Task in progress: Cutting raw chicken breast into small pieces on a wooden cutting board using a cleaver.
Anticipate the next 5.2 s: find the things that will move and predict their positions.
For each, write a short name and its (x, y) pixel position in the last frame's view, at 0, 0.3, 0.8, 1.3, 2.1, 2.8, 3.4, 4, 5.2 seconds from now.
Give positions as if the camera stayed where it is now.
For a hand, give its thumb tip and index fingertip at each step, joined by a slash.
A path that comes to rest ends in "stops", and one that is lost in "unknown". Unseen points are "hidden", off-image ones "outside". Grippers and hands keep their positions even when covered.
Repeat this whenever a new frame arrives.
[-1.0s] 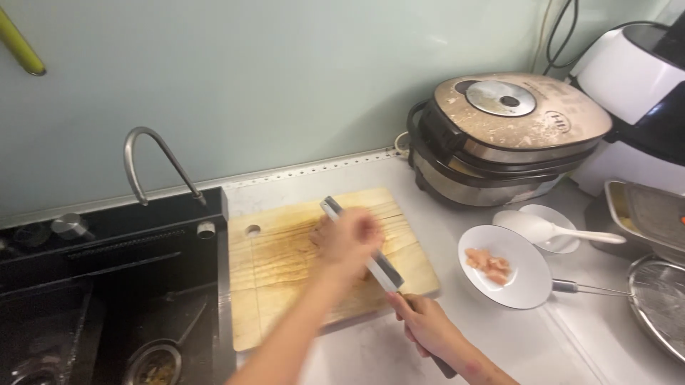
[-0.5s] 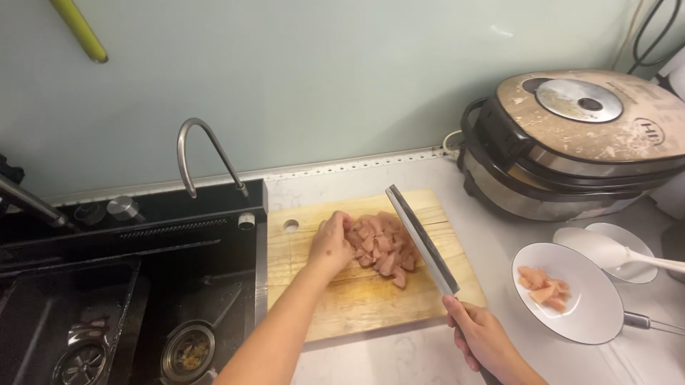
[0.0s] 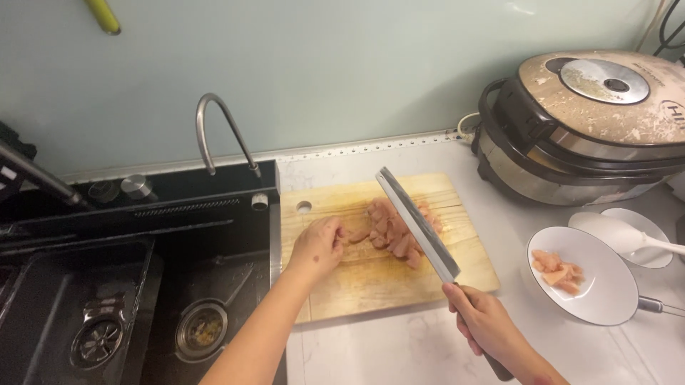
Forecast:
steel cleaver with dark handle: (433, 253) (413, 256) (389, 301) (404, 273) (398, 301) (429, 239) (443, 248) (404, 261) (386, 289)
small raw chicken piece: (358, 234) (352, 239) (344, 248) (335, 257) (326, 269) (450, 281) (583, 293) stops
left hand: (336, 242)/(340, 232) (355, 246)/(357, 228) (310, 277)/(298, 247) (307, 282)/(300, 259) (315, 266)/(311, 243) (522, 257)/(530, 223) (381, 234)/(373, 214) (319, 277)/(303, 239) (303, 283)/(294, 264)
right hand: (449, 284)/(455, 315) (428, 293)/(436, 323) (410, 345)/(431, 346) (420, 320)/(439, 335) (416, 333)/(431, 356) (449, 287)/(449, 306) (452, 273)/(455, 303) (422, 313)/(430, 318) (404, 326)/(421, 341)

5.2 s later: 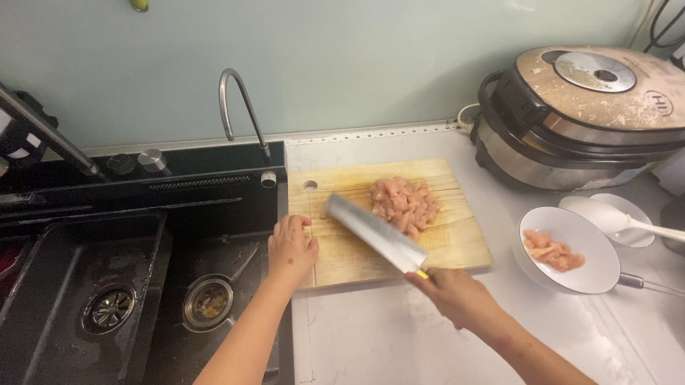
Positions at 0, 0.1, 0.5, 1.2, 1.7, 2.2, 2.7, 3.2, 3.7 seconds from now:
steel cleaver with dark handle: (392, 245) (410, 230) (408, 254) (432, 196) (455, 209) (431, 193) (394, 250) (410, 217) (457, 208)
small raw chicken piece: hidden hidden hidden hidden (380, 174) (349, 202) (351, 204) (354, 206) hidden
left hand: (314, 241)/(306, 224) (312, 234)/(307, 217) (320, 217)/(317, 195) (525, 191)/(537, 171) (383, 182)/(377, 173) (341, 220)/(332, 185) (319, 240)/(311, 214) (340, 226)/(338, 199) (426, 203)/(421, 173)
right hand: (408, 275)/(423, 293) (422, 270)/(435, 290) (429, 291)/(445, 303) (453, 243)/(457, 270) (466, 236)/(466, 266) (444, 236)/(448, 261) (410, 285)/(424, 298) (424, 246)/(434, 278) (463, 229)/(466, 260)

